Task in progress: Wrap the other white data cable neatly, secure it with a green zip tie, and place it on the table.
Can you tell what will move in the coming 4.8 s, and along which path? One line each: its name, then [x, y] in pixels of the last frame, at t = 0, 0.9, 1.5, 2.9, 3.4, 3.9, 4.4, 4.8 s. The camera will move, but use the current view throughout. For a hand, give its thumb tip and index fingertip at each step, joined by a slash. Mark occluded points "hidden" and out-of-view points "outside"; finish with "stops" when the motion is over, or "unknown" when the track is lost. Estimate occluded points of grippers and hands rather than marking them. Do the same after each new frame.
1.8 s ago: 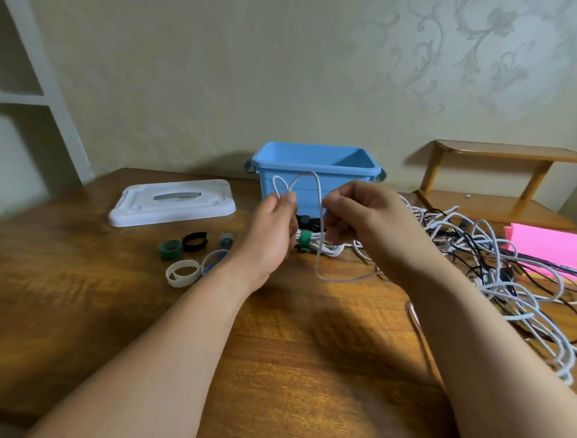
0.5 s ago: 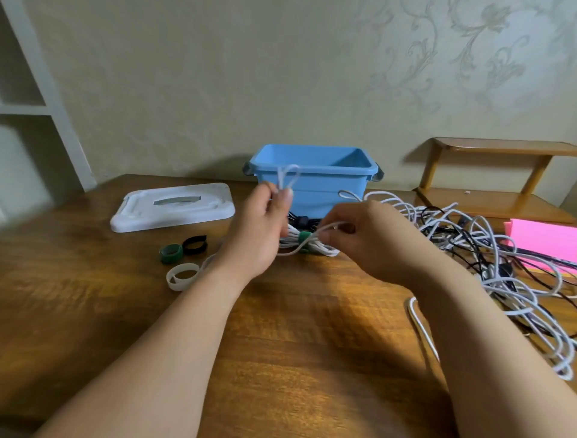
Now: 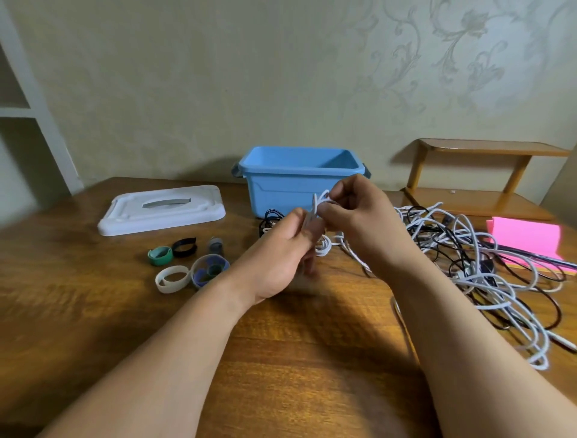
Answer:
white data cable: [318, 203] [290, 197] [286, 194] [290, 193] [251, 214] [298, 195] [306, 221] [301, 234]
left hand: [320, 215]/[325, 231] [298, 204]/[312, 206] [292, 201]/[298, 216] [309, 188]/[309, 216] [240, 179]/[256, 194] [314, 196]/[316, 208] [320, 229]/[327, 238] [317, 241]/[321, 250]
right hand: [323, 207]/[333, 202] [308, 221]/[326, 222] [323, 224]/[321, 216] [312, 209]/[311, 213] [318, 220]/[322, 222] [336, 213]/[356, 231] [324, 233]/[326, 216] [334, 226]/[324, 212]

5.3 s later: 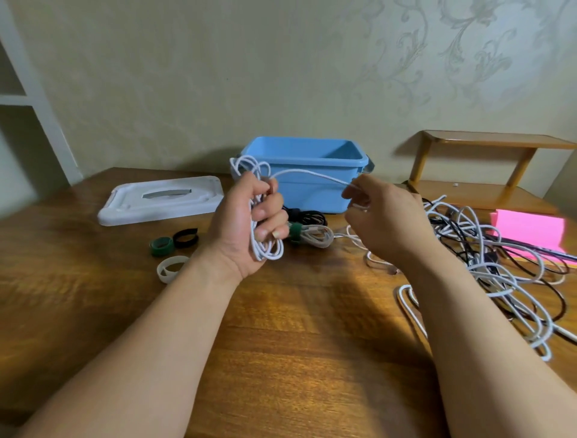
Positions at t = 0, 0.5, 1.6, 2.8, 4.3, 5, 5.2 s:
white data cable: [256, 217] [279, 195] [252, 217] [285, 189] [287, 197] [304, 224] [303, 227]
left hand: [274, 190]/[272, 195] [312, 180]/[308, 205] [276, 172]/[270, 190] [302, 189]/[308, 200] [313, 196]/[313, 211] [326, 227]/[331, 227] [323, 245]/[326, 240]
right hand: [351, 211]/[344, 196] [317, 198]/[328, 207] [306, 255]/[306, 250] [326, 203]/[338, 153] [329, 220]/[321, 203] [290, 203]/[307, 173] [290, 210]/[290, 177]

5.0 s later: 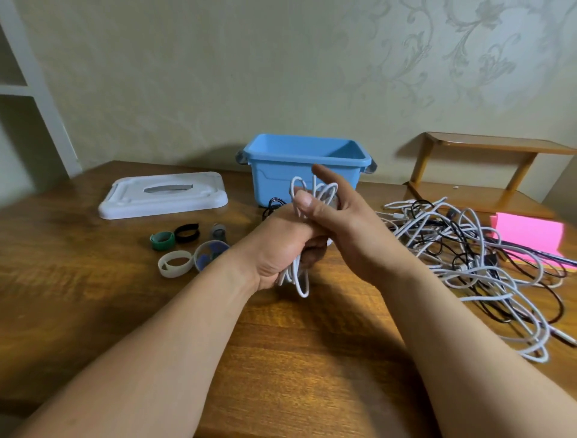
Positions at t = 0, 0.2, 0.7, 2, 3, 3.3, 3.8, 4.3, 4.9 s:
white data cable: [307, 221] [306, 224] [335, 227] [153, 163] [154, 162] [288, 179] [268, 177] [282, 190] [314, 199]
green cable tie: [162, 240] [162, 240] [162, 240] hidden [231, 206] [309, 198] [303, 200] [307, 211] [285, 215]
left hand: [328, 225]/[334, 225] [325, 243]/[329, 238] [343, 231]/[347, 238] [167, 165]/[180, 193] [180, 169]/[182, 191] [306, 192]/[300, 205] [288, 191]/[286, 195] [298, 206]/[296, 212] [298, 236]/[303, 227]
right hand: [295, 200]/[311, 170] [293, 207]/[294, 174] [342, 170]/[341, 184] [211, 177]/[211, 190] [253, 194]/[250, 209] [326, 192]/[318, 208] [312, 213]/[310, 227] [318, 217]/[316, 227] [297, 217]/[299, 240]

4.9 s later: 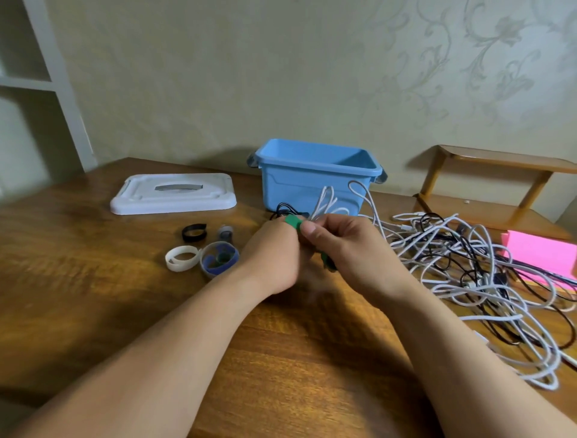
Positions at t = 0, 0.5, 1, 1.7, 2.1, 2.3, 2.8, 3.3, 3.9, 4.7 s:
white data cable: [323, 206] [340, 205] [330, 197] [316, 198] [312, 198] [318, 201] [316, 198] [320, 209] [332, 210] [330, 203]
green cable tie: [293, 221] [301, 227] [310, 233] [305, 206] [306, 207] [310, 210] [314, 211] [315, 207] [320, 206] [319, 198]
left hand: [305, 243]/[310, 234] [315, 213]/[330, 233] [303, 196]/[318, 223] [289, 194]/[303, 199] [295, 189]/[314, 184] [302, 188]/[315, 199] [306, 189]/[316, 211] [305, 187]/[325, 210] [322, 219]/[318, 214] [313, 202]/[323, 224]
right hand: [305, 224]/[306, 247] [318, 218]/[321, 242] [314, 213]/[308, 232] [314, 216]/[313, 220] [314, 220]/[300, 213] [316, 219]/[312, 218] [326, 212]/[316, 217] [320, 221]/[320, 221] [328, 216]/[323, 216] [330, 208]/[314, 216]

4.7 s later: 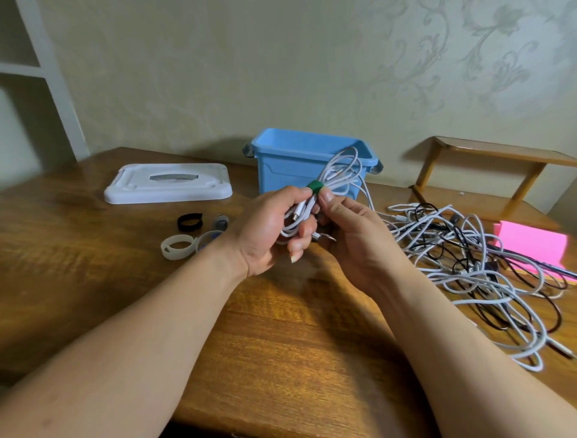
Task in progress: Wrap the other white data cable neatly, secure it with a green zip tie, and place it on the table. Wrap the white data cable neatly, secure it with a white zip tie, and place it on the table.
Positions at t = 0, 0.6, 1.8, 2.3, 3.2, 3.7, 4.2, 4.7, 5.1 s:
white data cable: [323, 182] [329, 204] [305, 235] [310, 234] [319, 232] stops
green cable tie: [315, 186] [325, 192] [300, 229] stops
white data cable: [496, 332] [496, 332] [496, 332] [496, 332] [504, 369] [489, 319] [394, 285] [327, 150] [301, 219]
left hand: [308, 190]/[318, 212] [319, 192]/[328, 204] [289, 190]/[291, 193] [304, 216]/[306, 220] [416, 296]/[409, 284] [338, 238]/[343, 216] [322, 217]/[323, 220] [329, 166]/[325, 181] [278, 142]/[287, 156]
right hand: [325, 196]/[309, 204] [335, 184]/[327, 207] [315, 246]/[316, 235] [310, 234]/[311, 235] [460, 260]/[448, 259] [489, 242]/[469, 254] [379, 248]/[376, 248] [321, 186]/[314, 201] [328, 225]/[321, 215]

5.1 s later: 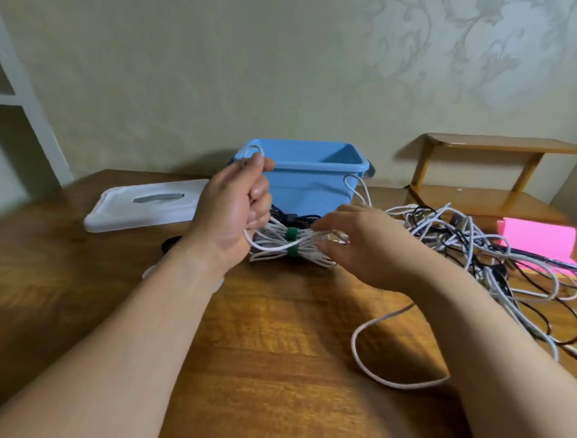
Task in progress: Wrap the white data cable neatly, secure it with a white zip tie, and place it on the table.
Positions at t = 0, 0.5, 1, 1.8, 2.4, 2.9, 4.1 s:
white data cable: [284, 246] [329, 211] [307, 199] [306, 190] [273, 226] [271, 227] [283, 179]
left hand: [259, 156]/[270, 171] [281, 182]/[268, 213] [309, 206]/[304, 223] [265, 174]/[267, 200] [250, 176]/[263, 179] [283, 186]/[285, 207] [293, 182]/[285, 208]
right hand: [321, 240]/[313, 229] [328, 218]/[331, 234] [327, 206]/[326, 223] [323, 202]/[319, 216] [278, 255]/[280, 260] [318, 237]/[317, 240] [317, 217]/[317, 233]

